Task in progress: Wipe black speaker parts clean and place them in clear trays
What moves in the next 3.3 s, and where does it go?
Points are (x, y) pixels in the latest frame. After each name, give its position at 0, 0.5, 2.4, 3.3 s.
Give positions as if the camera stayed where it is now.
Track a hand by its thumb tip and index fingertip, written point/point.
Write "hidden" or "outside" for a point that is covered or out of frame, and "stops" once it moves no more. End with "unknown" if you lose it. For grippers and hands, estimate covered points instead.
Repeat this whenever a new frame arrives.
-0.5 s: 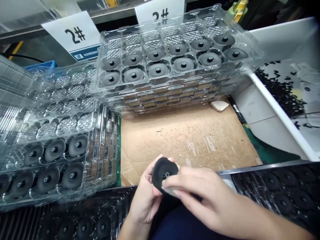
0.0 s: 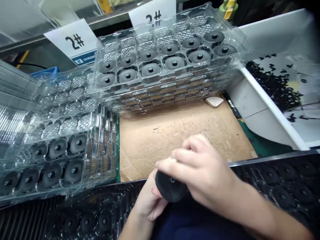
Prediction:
black speaker part: (160, 175) (165, 183) hidden (166, 189)
white triangular sponge: (167, 162) (154, 157) (166, 198) hidden
right hand: (167, 168)/(156, 171) (165, 164)/(151, 160) (179, 196)/(160, 199) (172, 182)/(155, 186)

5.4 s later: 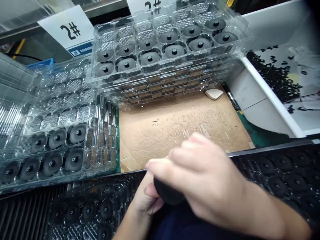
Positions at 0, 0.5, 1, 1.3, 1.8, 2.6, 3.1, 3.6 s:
black speaker part: hidden (162, 169) (164, 164) (159, 160) (156, 158) (161, 157) (159, 161) hidden
white triangular sponge: hidden hidden (172, 157) (175, 152) (184, 164) (186, 149) (156, 174) (159, 144)
right hand: (161, 173)/(146, 171) (182, 151)/(175, 148) (177, 160)/(161, 160) (177, 154)/(166, 151) (182, 160)/(172, 155) (183, 150)/(174, 144) (166, 168)/(154, 163) (172, 152)/(156, 152)

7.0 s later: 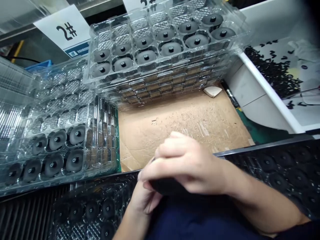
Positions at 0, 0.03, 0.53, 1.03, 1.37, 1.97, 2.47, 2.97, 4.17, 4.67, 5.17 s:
black speaker part: (167, 185) (165, 176) (159, 169) (161, 173) (159, 161) (156, 168) (160, 162) (158, 159) (155, 157) (169, 165) (170, 169)
white triangular sponge: hidden hidden (175, 147) (166, 147) (156, 147) (159, 160) (169, 176) (174, 156) (161, 167) (165, 154) (169, 140)
left hand: (165, 172)/(167, 157) (165, 172)/(167, 157) (146, 179)/(158, 151) (154, 173)/(161, 157) (151, 174)/(151, 148) (154, 166)/(156, 142) (157, 169)/(157, 146) (151, 170)/(151, 143) (158, 163)/(159, 145) (166, 165)/(168, 144) unknown
right hand: (159, 165)/(143, 172) (158, 164)/(141, 170) (178, 145)/(170, 144) (169, 163)/(152, 164) (172, 148)/(159, 145) (173, 158)/(159, 148) (172, 171)/(158, 171) (179, 164)/(165, 162) (156, 161)/(146, 163) (180, 156)/(164, 158) (177, 146)/(162, 143)

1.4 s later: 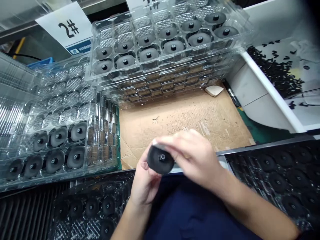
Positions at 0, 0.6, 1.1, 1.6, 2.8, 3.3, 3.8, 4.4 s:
black speaker part: (161, 159) (159, 165) (163, 160) (160, 156) (157, 154) (171, 163) (172, 166) (173, 171)
white triangular sponge: (159, 145) (162, 157) (171, 173) (176, 153) (163, 164) (167, 151) (172, 137) (197, 143)
left hand: (154, 171)/(154, 145) (157, 163)/(158, 140) (159, 165)/(159, 143) (154, 167)/(154, 140) (160, 160)/(160, 143) (169, 162)/(170, 142) unknown
right hand: (175, 146)/(161, 143) (176, 155)/(163, 145) (175, 168)/(161, 168) (181, 161)/(168, 159) (158, 158)/(148, 160) (183, 153)/(167, 155) (180, 143)/(165, 140) (195, 145)/(186, 139)

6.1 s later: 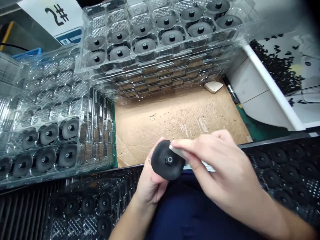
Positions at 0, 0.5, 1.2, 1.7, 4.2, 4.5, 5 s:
black speaker part: (168, 160) (164, 180) (154, 160) (168, 175) hidden hidden hidden
white triangular sponge: (178, 151) (178, 134) (179, 122) stops
black speaker part: hidden hidden hidden outside outside outside (259, 60)
left hand: (161, 175)/(164, 144) (159, 171)/(172, 154) (143, 166)/(148, 136) (175, 188)/(136, 151) (180, 149)/(184, 137) (160, 139)/(159, 130) (157, 141)/(161, 134)
right hand: (183, 158)/(168, 153) (159, 156)/(145, 155) (187, 146)/(179, 145) (182, 175)/(175, 162) unknown

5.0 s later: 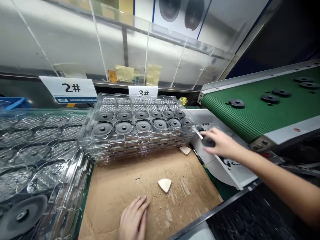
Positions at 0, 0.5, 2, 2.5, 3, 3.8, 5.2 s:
white triangular sponge: (165, 185) (165, 185) (165, 185) (165, 185) (165, 185) (171, 195) hidden
black speaker part: (209, 142) (154, 228) hidden hidden hidden (158, 217) hidden
black speaker part: (237, 103) (237, 103) (237, 103) (232, 102) (189, 172) stops
right hand: (204, 147)/(198, 135) outside/(141, 208) (178, 172)/(173, 165) (228, 96)/(236, 90) (194, 179)/(184, 158) (170, 198)/(166, 192) (174, 225)/(158, 216)

